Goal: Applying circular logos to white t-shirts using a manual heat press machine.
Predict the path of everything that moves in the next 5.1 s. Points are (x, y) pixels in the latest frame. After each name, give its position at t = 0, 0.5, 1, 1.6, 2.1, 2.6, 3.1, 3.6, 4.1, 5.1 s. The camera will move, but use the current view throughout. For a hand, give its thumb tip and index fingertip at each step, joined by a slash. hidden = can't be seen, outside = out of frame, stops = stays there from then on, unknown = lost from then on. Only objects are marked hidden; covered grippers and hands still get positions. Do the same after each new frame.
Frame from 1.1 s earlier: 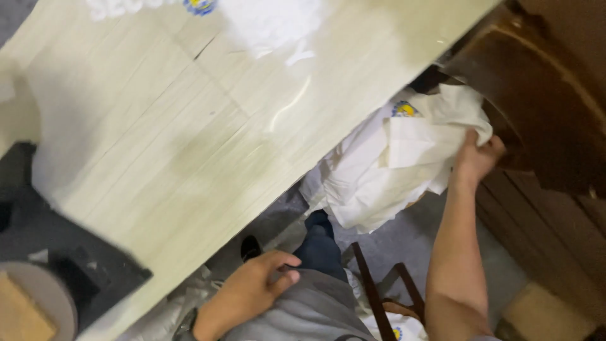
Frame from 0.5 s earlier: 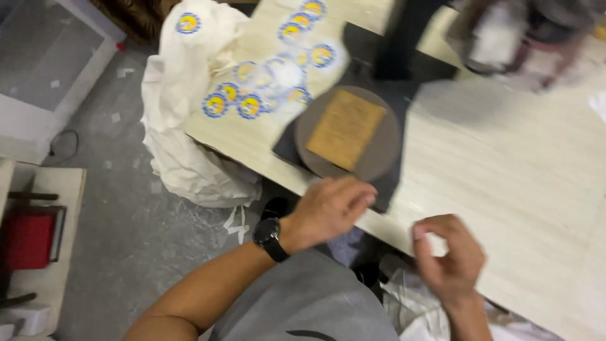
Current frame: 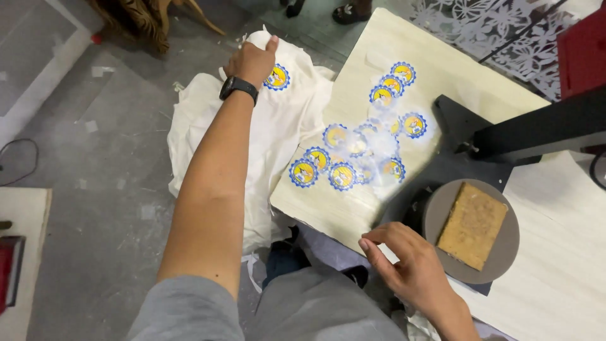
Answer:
white t-shirt with logo: (275, 104) (329, 249) outside outside (495, 251) (518, 247) (507, 244) (492, 245) (501, 244) (489, 252)
left hand: (274, 39)/(252, 50) (313, 222)/(317, 198) outside outside/(438, 335) (454, 171)/(441, 172) (457, 189)/(434, 174) (469, 210)/(471, 193) (448, 204)/(438, 191) (486, 226)/(491, 202) (505, 239)/(510, 205)
right hand: (366, 246)/(367, 243) (371, 253)/(391, 163) outside outside/(543, 337) (542, 232)/(576, 205) (479, 264)/(493, 235) (503, 251)/(511, 232) (519, 252)/(522, 260) (518, 245)/(524, 226) outside

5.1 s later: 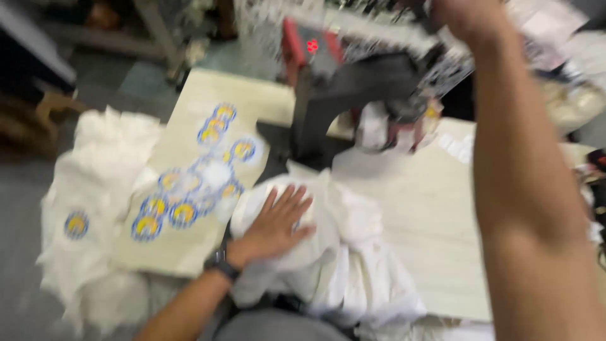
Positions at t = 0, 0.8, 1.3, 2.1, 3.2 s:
white t-shirt with logo: (327, 242) (309, 279) stops
red and black heat press swing head with lever: (393, 104) (348, 199) (294, 208) (314, 168) (320, 175)
left hand: (310, 226)/(310, 195) (293, 105)/(325, 111) (167, 116)/(232, 168) (278, 244)/(271, 252) (252, 263)/(255, 242)
right hand: (406, 7)/(405, 1) (329, 67)/(344, 72) unknown

